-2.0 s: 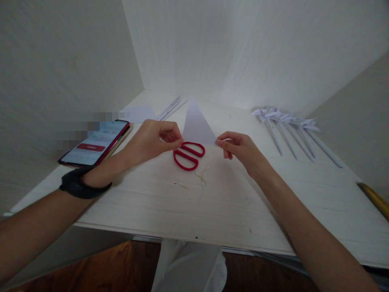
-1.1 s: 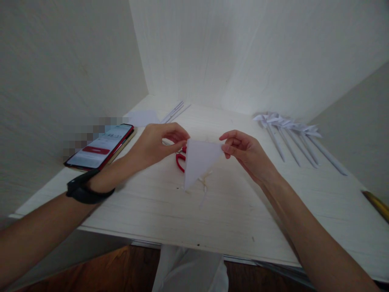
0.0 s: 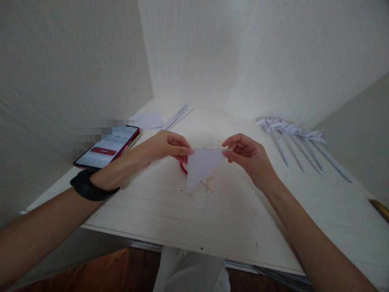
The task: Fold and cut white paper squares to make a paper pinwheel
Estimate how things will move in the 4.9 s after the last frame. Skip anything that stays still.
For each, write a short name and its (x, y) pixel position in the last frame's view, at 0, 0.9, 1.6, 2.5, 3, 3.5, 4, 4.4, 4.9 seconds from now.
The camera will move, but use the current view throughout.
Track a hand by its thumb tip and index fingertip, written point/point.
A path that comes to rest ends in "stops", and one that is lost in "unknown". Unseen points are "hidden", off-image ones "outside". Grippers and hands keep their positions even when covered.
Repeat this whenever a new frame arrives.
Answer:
white folded paper triangle: (201, 164) (202, 159) (204, 153) (201, 153) (206, 148) (210, 147) (219, 141) (215, 140) (218, 143)
left hand: (193, 152)/(192, 156) (202, 169)/(206, 169) (200, 167)/(203, 164) (199, 166)/(197, 163) (207, 165)/(207, 161) (204, 165)/(204, 165) (200, 158)/(196, 160) stops
right hand: (222, 152)/(224, 147) (214, 156)/(222, 162) (212, 160)/(216, 161) (212, 162)/(217, 165) (206, 166)/(204, 159) (208, 159)/(211, 165) (216, 152)/(219, 154) (230, 144)/(232, 146) (229, 145)/(231, 147)

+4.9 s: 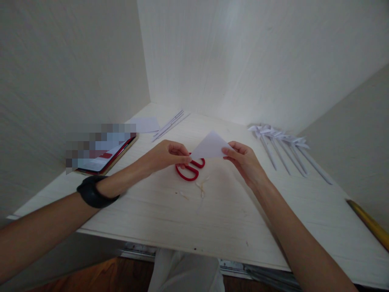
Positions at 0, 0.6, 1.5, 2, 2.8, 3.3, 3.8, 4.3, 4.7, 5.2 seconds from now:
white folded paper triangle: (211, 148) (207, 144) (191, 144) (188, 142) (184, 135) (178, 127) (182, 111) (178, 122) (181, 126) (180, 127)
red-handled scissors: (185, 165) (185, 165) (185, 165) (185, 165) (185, 165) (215, 141) (220, 151) (208, 163) (205, 164) (203, 164)
left hand: (194, 162)/(190, 161) (191, 144)/(191, 148) (199, 165)/(199, 160) (199, 164)/(200, 159) (197, 155)/(197, 156) (195, 153)/(192, 151) (204, 137)/(201, 139) (199, 146)/(196, 147) (201, 151)/(198, 149) (201, 150)/(200, 146)
right hand: (222, 149)/(223, 151) (213, 154)/(219, 157) (199, 162)/(204, 165) (194, 164)/(200, 169) (187, 168)/(186, 163) (213, 151)/(211, 152) (223, 153)/(216, 170) (208, 169)/(203, 184) (205, 170)/(202, 187) (203, 169)/(202, 187)

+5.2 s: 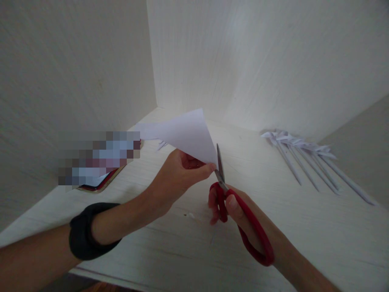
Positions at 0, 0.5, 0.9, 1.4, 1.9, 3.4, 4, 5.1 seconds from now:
right hand: (225, 197)/(220, 215) (223, 197)/(219, 215) (222, 195)/(218, 214) (223, 197)/(220, 217) (224, 197)/(223, 216) (223, 189)/(218, 211) (218, 194)/(223, 214) (220, 189)/(220, 211)

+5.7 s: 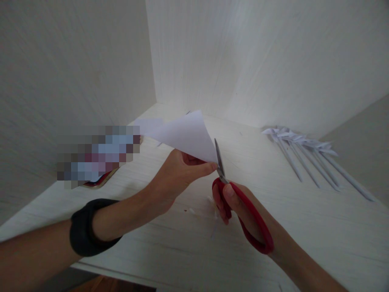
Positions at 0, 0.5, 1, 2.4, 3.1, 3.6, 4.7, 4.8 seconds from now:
left hand: (219, 166)/(220, 153) (219, 159)/(217, 164) (219, 159)/(216, 164) (219, 157)/(217, 162) (221, 160)/(218, 165) (218, 157)/(218, 160) stops

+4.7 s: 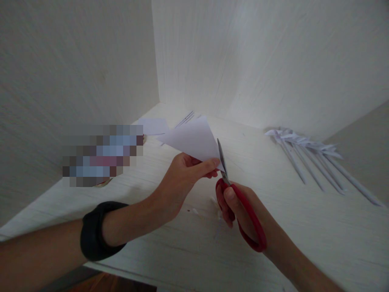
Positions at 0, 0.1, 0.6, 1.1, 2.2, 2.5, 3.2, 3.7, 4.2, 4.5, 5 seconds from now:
left hand: (223, 159)/(222, 163) (223, 159)/(221, 163) (222, 159)/(219, 163) (220, 158)/(216, 167) (221, 159)/(219, 161) (221, 158)/(218, 160) (219, 154)/(219, 153) stops

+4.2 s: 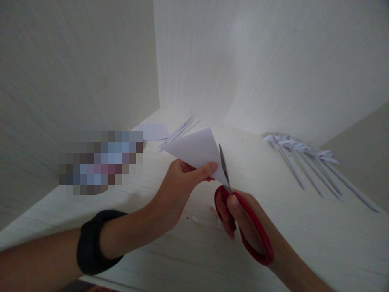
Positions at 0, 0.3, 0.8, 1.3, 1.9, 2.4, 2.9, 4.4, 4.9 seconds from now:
white folded paper triangle: (199, 151) (199, 151) (199, 151) (200, 156) (200, 156) (200, 156) (199, 156) hidden (208, 166)
red-handled scissors: (229, 190) (229, 190) (228, 191) (228, 191) (228, 191) (228, 192) (227, 192) (232, 185) (243, 186)
right hand: (224, 195)/(223, 219) (223, 196)/(223, 219) (221, 198)/(224, 220) (224, 195)/(220, 220) (222, 193)/(221, 221) (219, 196)/(220, 220) (220, 195)/(221, 218) (229, 186)/(233, 212) (238, 187)/(251, 214)

